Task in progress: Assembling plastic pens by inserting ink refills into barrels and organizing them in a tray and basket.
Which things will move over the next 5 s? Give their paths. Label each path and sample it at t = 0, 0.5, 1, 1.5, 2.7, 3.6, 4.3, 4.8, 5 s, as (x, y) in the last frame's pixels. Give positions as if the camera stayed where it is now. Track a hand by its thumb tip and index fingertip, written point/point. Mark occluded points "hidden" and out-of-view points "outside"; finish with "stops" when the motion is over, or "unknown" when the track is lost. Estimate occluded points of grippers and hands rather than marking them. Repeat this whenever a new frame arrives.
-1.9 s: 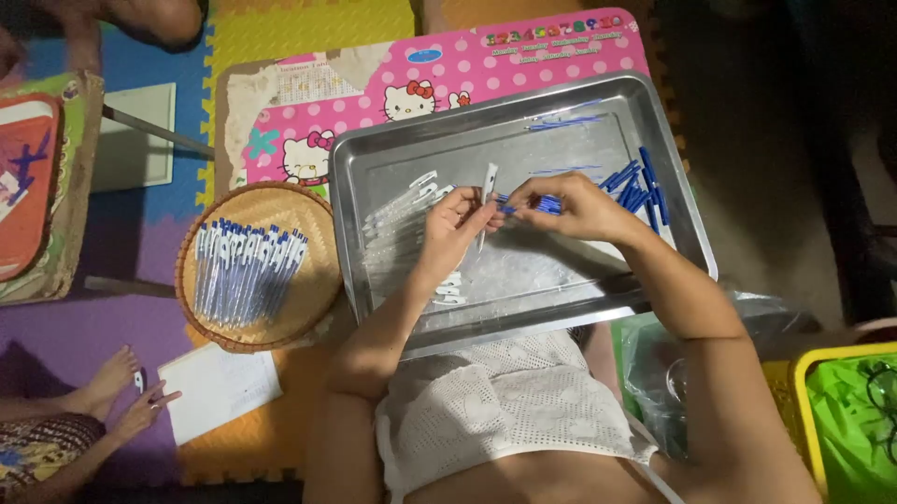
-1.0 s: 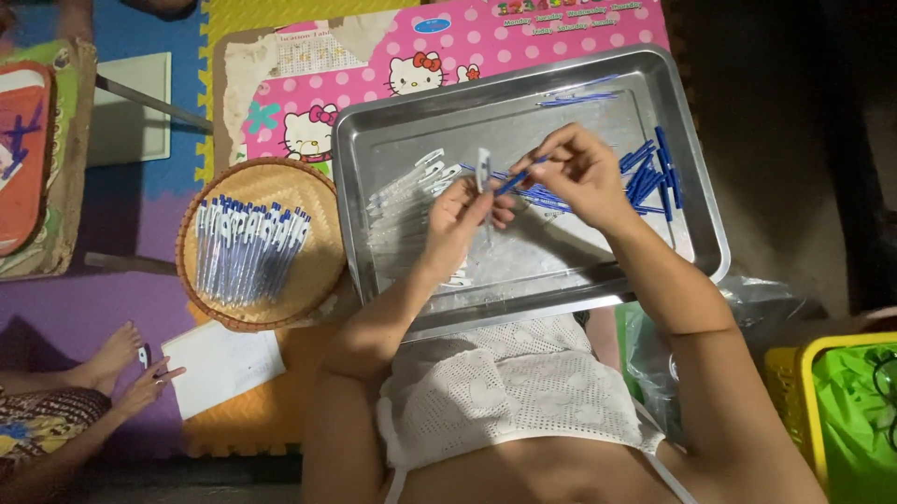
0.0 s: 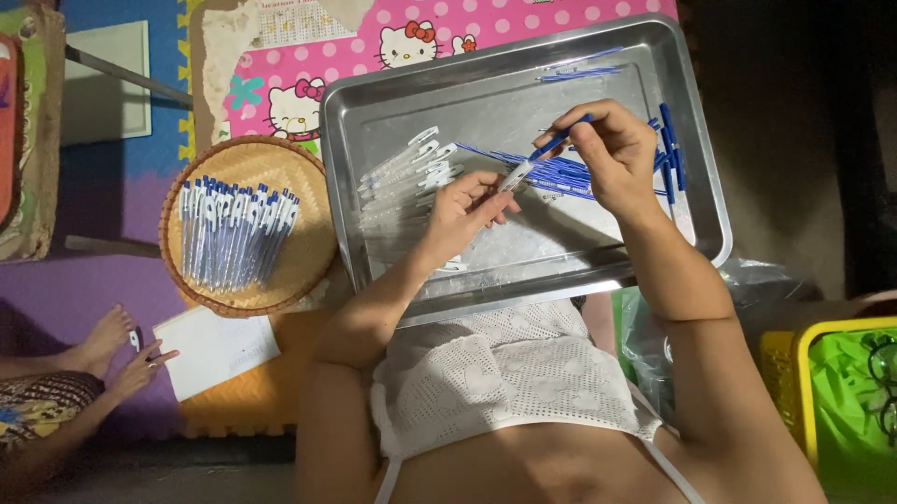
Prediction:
clear pen barrel with white clip: (505, 188) (506, 187) (511, 183) (512, 181) (514, 175) (520, 154) (520, 144) (535, 133) (526, 151)
left hand: (508, 197)/(510, 184) (508, 196)/(510, 185) (510, 202)/(520, 187) (516, 214)/(530, 196) (510, 187)/(511, 175) (506, 181)/(493, 187) (515, 174)/(517, 163) (525, 167)/(526, 137) (532, 170)/(529, 157)
right hand: (573, 122)/(559, 122) (559, 130)/(553, 130) (533, 144)/(528, 141) (533, 154)/(514, 131) (542, 117)/(509, 179) (507, 154)/(506, 143) (507, 146)/(498, 133) (510, 145)/(502, 130) (546, 119)/(503, 159)

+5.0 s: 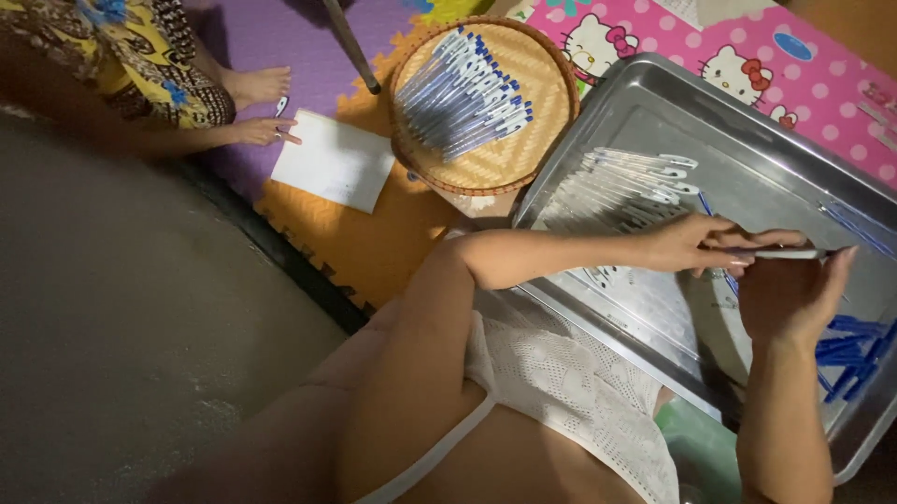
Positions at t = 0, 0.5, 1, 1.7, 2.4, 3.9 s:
clear pen barrel with white clip: (768, 253) (773, 247) (770, 254) (756, 247) (587, 158) hidden
left hand: (738, 269)/(740, 256) (723, 264)/(759, 236) (734, 265)/(723, 258) (716, 262)/(746, 242) (559, 166)/(580, 159) (662, 254)/(661, 253)
right hand: (854, 249)/(762, 246) (750, 244)/(765, 220) (844, 248)/(755, 243) (732, 258)/(747, 226) (818, 236)/(832, 202) (770, 276)/(775, 270)

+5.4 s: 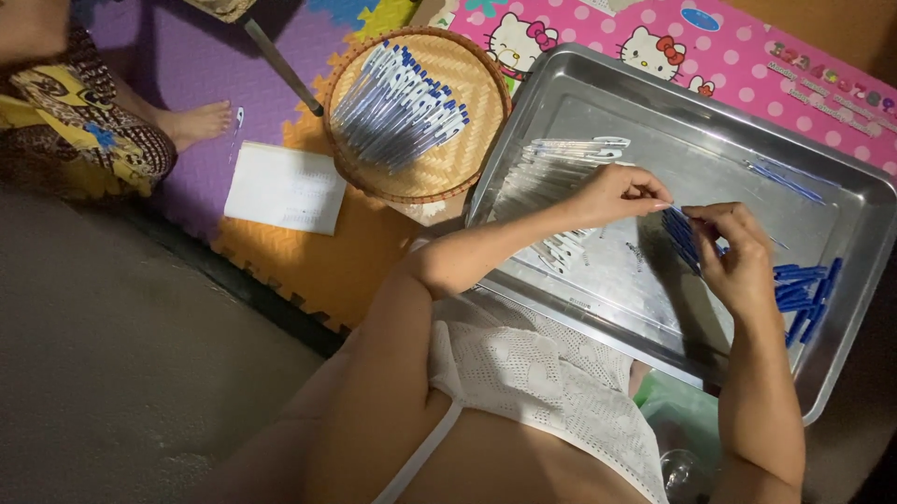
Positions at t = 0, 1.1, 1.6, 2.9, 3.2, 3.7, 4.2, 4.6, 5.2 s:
thin blue ink refill: (690, 213) (680, 225) (695, 226) (762, 226) (762, 238) hidden hidden hidden hidden
clear pen barrel with white clip: hidden hidden hidden (646, 191) (643, 214) (657, 226) (643, 174) (651, 194) (665, 225)
blue pen plunger tube: hidden hidden hidden hidden hidden hidden hidden (716, 240) (737, 241)
left hand: (658, 209)/(667, 202) (650, 224)/(653, 216) (658, 216)/(659, 208) (637, 198)/(640, 185) (625, 216)/(634, 204) (648, 233)/(661, 215) (638, 185)/(652, 166) (648, 197)/(664, 180) (656, 233)/(671, 218)
right hand: (699, 234)/(688, 212) (671, 239)/(680, 225) (697, 221)/(675, 211) (783, 222)/(763, 218) (750, 230)/(739, 229) (731, 235)/(734, 181) (700, 263)/(710, 253) (717, 243)/(717, 235) (763, 242)/(753, 230)

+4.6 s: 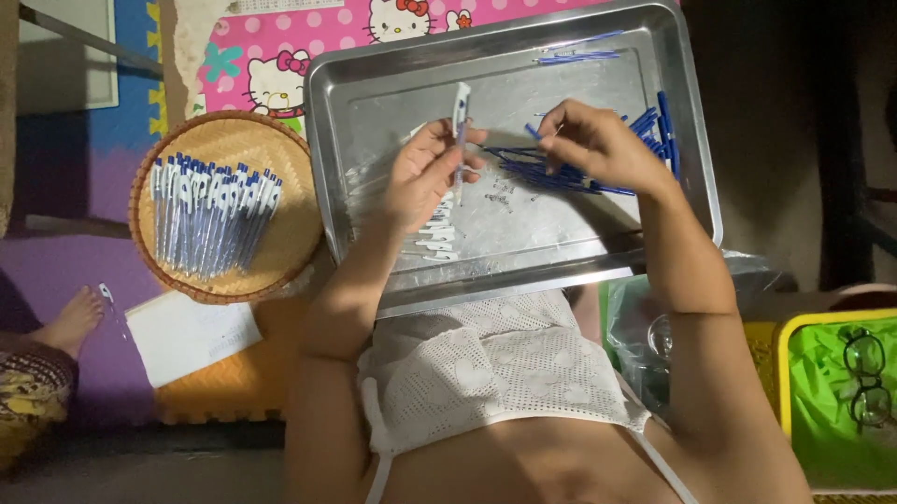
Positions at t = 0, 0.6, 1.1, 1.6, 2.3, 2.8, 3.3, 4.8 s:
clear pen barrel with white clip: (460, 140) (489, 160) (507, 180) (511, 179) (506, 165) (515, 177) (551, 233) (525, 160)
blue pen plunger tube: (544, 141) (552, 136) (570, 128) (567, 136) (540, 118) (554, 136) (606, 185) hidden
left hand: (457, 147)/(464, 120) (485, 172)/(491, 149) (498, 194)/(507, 168) (500, 198)/(510, 171) (499, 181)/(505, 155) (502, 189)/(515, 168) (528, 261)/(548, 225) (517, 184)/(517, 152)
right hand: (545, 144)/(542, 136) (571, 125)/(560, 118) (598, 117)/(591, 105) (579, 124)/(584, 118) (559, 124)/(549, 93) (558, 129)/(553, 126) (603, 192)/(612, 174) (515, 164)/(515, 76)

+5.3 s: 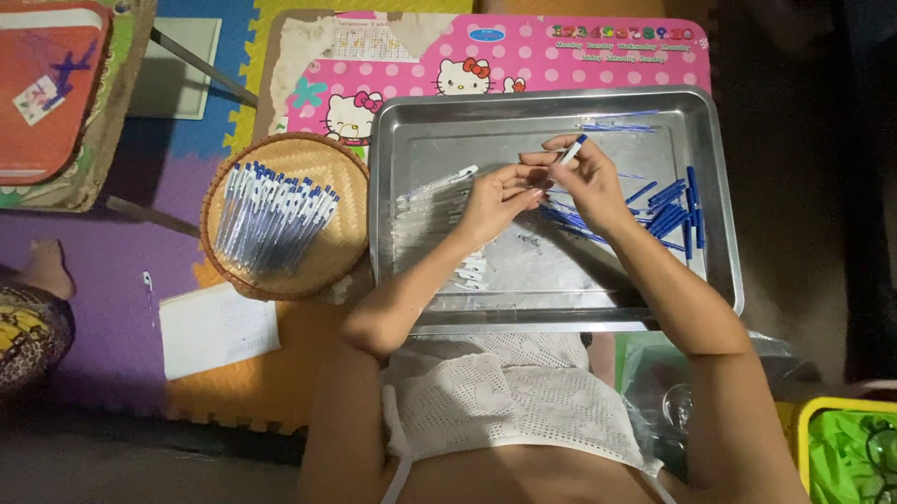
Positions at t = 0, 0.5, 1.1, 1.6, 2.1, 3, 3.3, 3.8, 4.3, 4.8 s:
clear pen barrel with white clip: (556, 168) (555, 169) (560, 159) (556, 159) (560, 159) (566, 151) (560, 154) (565, 151) (554, 156) (555, 149)
left hand: (541, 191)/(543, 170) (542, 187)/(544, 166) (542, 185)/(540, 165) (540, 184)/(542, 167) (536, 183)/(540, 166) (539, 180)/(533, 163) (539, 178)/(534, 159) (539, 179)/(533, 165) (535, 179)/(529, 164) (531, 173)/(528, 158)
right hand: (551, 162)/(550, 141) (590, 134)/(547, 145) (549, 163)/(562, 133) (587, 132)/(573, 132) (591, 132)/(572, 137) (552, 160)/(554, 140) (596, 131)/(554, 137) (558, 166)/(560, 135) (598, 130)/(548, 136) (564, 145)/(554, 128)

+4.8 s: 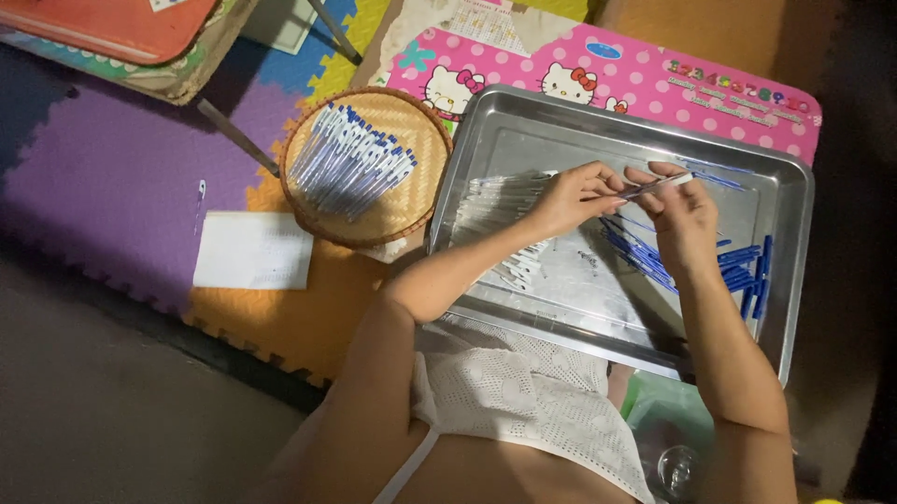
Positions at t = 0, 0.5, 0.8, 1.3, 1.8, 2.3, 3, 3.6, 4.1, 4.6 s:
clear pen barrel with white clip: (653, 186) (569, 165) (318, 125) hidden hidden hidden hidden hidden hidden hidden
thin blue ink refill: hidden hidden hidden hidden hidden hidden (700, 186) (713, 172) (638, 204) (637, 204)
left hand: (618, 201)/(620, 187) (571, 175)/(588, 155) (313, 142)/(316, 130) (338, 140)/(326, 118) (581, 213)/(603, 191) (566, 213)/(576, 203) (602, 228)/(621, 217) (616, 212)/(636, 202) (598, 198)/(610, 187) (601, 200)/(613, 192)
right hand: (667, 184)/(660, 166) (676, 184)/(678, 151) (655, 186)/(661, 157) (721, 174)/(730, 144) (660, 220)/(663, 210) (682, 222)/(685, 212) (706, 199)/(706, 188) (721, 186)/(722, 179) (661, 214)/(659, 202) (669, 215)/(658, 203)

